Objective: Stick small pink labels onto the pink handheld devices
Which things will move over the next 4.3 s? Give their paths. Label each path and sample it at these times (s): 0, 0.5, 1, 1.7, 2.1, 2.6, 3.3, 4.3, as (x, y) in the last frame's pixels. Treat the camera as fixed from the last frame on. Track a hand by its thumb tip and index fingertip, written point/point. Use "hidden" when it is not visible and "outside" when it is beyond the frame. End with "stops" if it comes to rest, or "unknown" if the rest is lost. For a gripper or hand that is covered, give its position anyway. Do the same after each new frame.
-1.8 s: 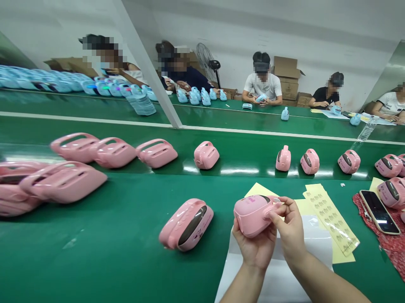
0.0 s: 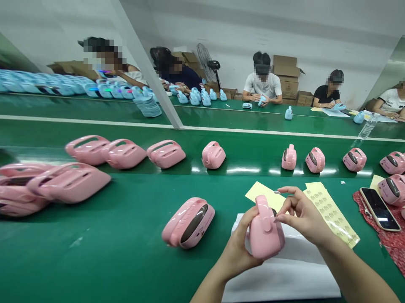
pink handheld device with handle: (265, 230) (274, 236) (275, 234) (259, 160) (277, 159) stops
pink handheld device with handle: (315, 160) (315, 160) (315, 160) (315, 160) (315, 160) (290, 192) (264, 225) (273, 206)
left hand: (261, 256)/(255, 213) (264, 260)/(270, 217) (264, 261)/(269, 215) (255, 235)/(254, 227) unknown
right hand: (276, 217)/(276, 193) (278, 229)/(269, 206) (274, 229)/(271, 200) (265, 164)/(269, 151) (298, 150)/(304, 142) unknown

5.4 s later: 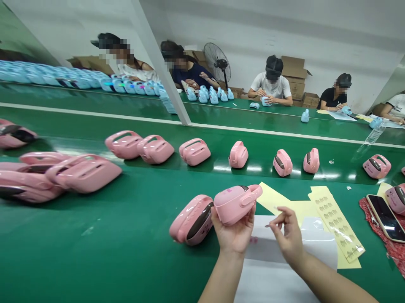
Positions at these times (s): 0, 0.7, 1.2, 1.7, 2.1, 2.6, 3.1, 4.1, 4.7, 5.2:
pink handheld device with handle: (235, 204) (254, 208) (241, 213) (214, 220) (220, 217) (264, 226) (269, 227) (353, 170) (361, 166) (361, 166)
pink handheld device with handle: (311, 161) (311, 161) (311, 161) (311, 161) (311, 161) (311, 161) (311, 161) (311, 161) (327, 159) (347, 163)
left hand: (215, 204)/(235, 191) (238, 213)/(256, 193) (228, 222)/(249, 196) (189, 239)/(214, 199) (198, 227)/(215, 200) (258, 248)/(255, 208) (260, 251)/(257, 207) unknown
right hand: (272, 223)/(276, 210) (266, 203)/(277, 187) (273, 200)/(281, 182) (249, 232)/(247, 207) (258, 213)/(263, 199) (271, 220)/(266, 197) (274, 218)/(271, 200) (357, 172)/(365, 164) (330, 157)/(340, 150) (337, 165)/(351, 148)

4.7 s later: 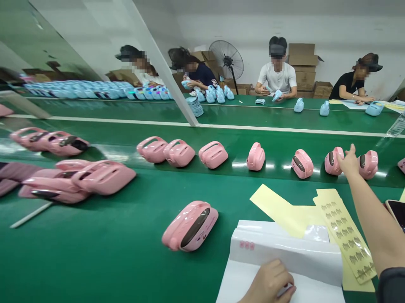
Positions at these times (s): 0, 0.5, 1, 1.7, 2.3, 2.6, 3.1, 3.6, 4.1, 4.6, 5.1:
pink handheld device with handle: (334, 162) (338, 172) (263, 222) (268, 218) (267, 216) (279, 214) (276, 214) (237, 204) (243, 211) (251, 216) (233, 216)
left hand: (291, 287)/(294, 294) (284, 260)/(288, 245) (238, 230)/(248, 209) (243, 213)/(255, 201) (254, 216)/(258, 199) (266, 211)/(264, 195) (264, 210)/(261, 196) (213, 204)/(224, 194) (217, 217)/(237, 200) (232, 221)/(256, 203) (206, 230)/(228, 205)
right hand: (342, 154)/(354, 145) (348, 168)/(367, 146) (333, 191)/(334, 195) (335, 195)/(333, 196) (336, 190)/(338, 199) (304, 213)/(307, 215) (281, 217)/(282, 222) (259, 248)/(254, 226) (262, 227)/(275, 207) (258, 222)/(274, 207) (270, 226)/(276, 203)

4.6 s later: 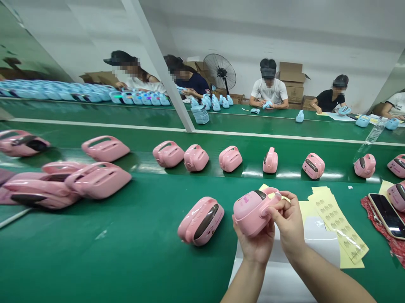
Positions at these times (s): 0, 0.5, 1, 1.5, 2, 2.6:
pink handheld device with handle: (255, 211) (236, 215) (225, 214) (272, 224) (276, 226) (277, 224)
left hand: (239, 215)/(258, 200) (217, 221)/(235, 201) (205, 222)/(219, 201) (269, 251)/(267, 207) (270, 252)/(268, 208) (272, 251)/(269, 206)
right hand: (268, 206)/(280, 195) (275, 215)/(280, 194) (257, 240)/(258, 224) (278, 218)/(274, 196) (281, 220)/(275, 199) (280, 217)/(279, 200)

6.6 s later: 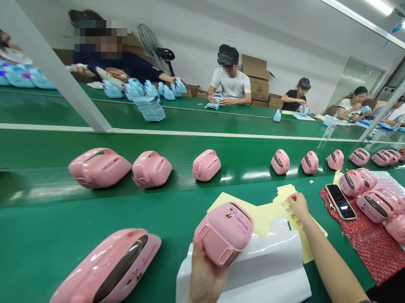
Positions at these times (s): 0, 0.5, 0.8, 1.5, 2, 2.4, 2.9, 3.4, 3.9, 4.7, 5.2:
pink handheld device with handle: (225, 233) (238, 220) (234, 222) (184, 229) (159, 237) (186, 235) (200, 235) (198, 236) (210, 229) (213, 230) (214, 231)
left hand: (193, 233)/(211, 216) (225, 217)/(222, 205) (222, 219)/(217, 208) (145, 238)/(173, 221) (114, 248)/(138, 225) (155, 245)/(181, 217) (180, 240)/(204, 213) (176, 239)/(200, 214) (205, 230)/(183, 219) (214, 228)/(192, 216) (213, 228)/(196, 214)
right hand: (287, 197)/(290, 201) (263, 205)/(265, 208) (243, 215)/(246, 219) (222, 266)/(217, 242) (207, 282)/(187, 275) (218, 228)/(236, 202) (214, 224)/(231, 208) (220, 224)/(229, 203) (232, 235)/(227, 215) (232, 233)/(222, 220) (231, 226)/(216, 223)

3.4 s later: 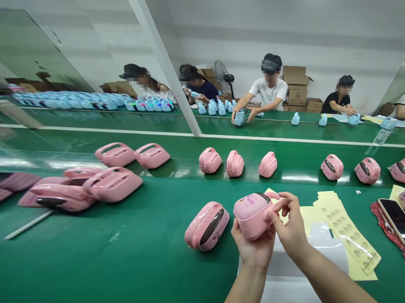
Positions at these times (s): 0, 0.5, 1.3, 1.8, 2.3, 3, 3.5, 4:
pink handheld device with handle: (256, 215) (266, 211) (268, 212) (269, 214) (265, 212) (270, 209) (277, 213) (278, 214)
left hand: (242, 213)/(255, 199) (262, 211)/(245, 200) (269, 211)/(250, 198) (268, 210)/(253, 198) (261, 207)/(250, 196) (264, 201)/(258, 195) (270, 202)/(267, 194) (271, 202)/(267, 194)
right hand: (272, 209)/(279, 193) (281, 220)/(280, 201) (281, 218)/(276, 205) (281, 212)/(272, 206) (281, 214)/(273, 203) (282, 216)/(269, 210) (284, 214)/(276, 194) (285, 215)/(274, 187)

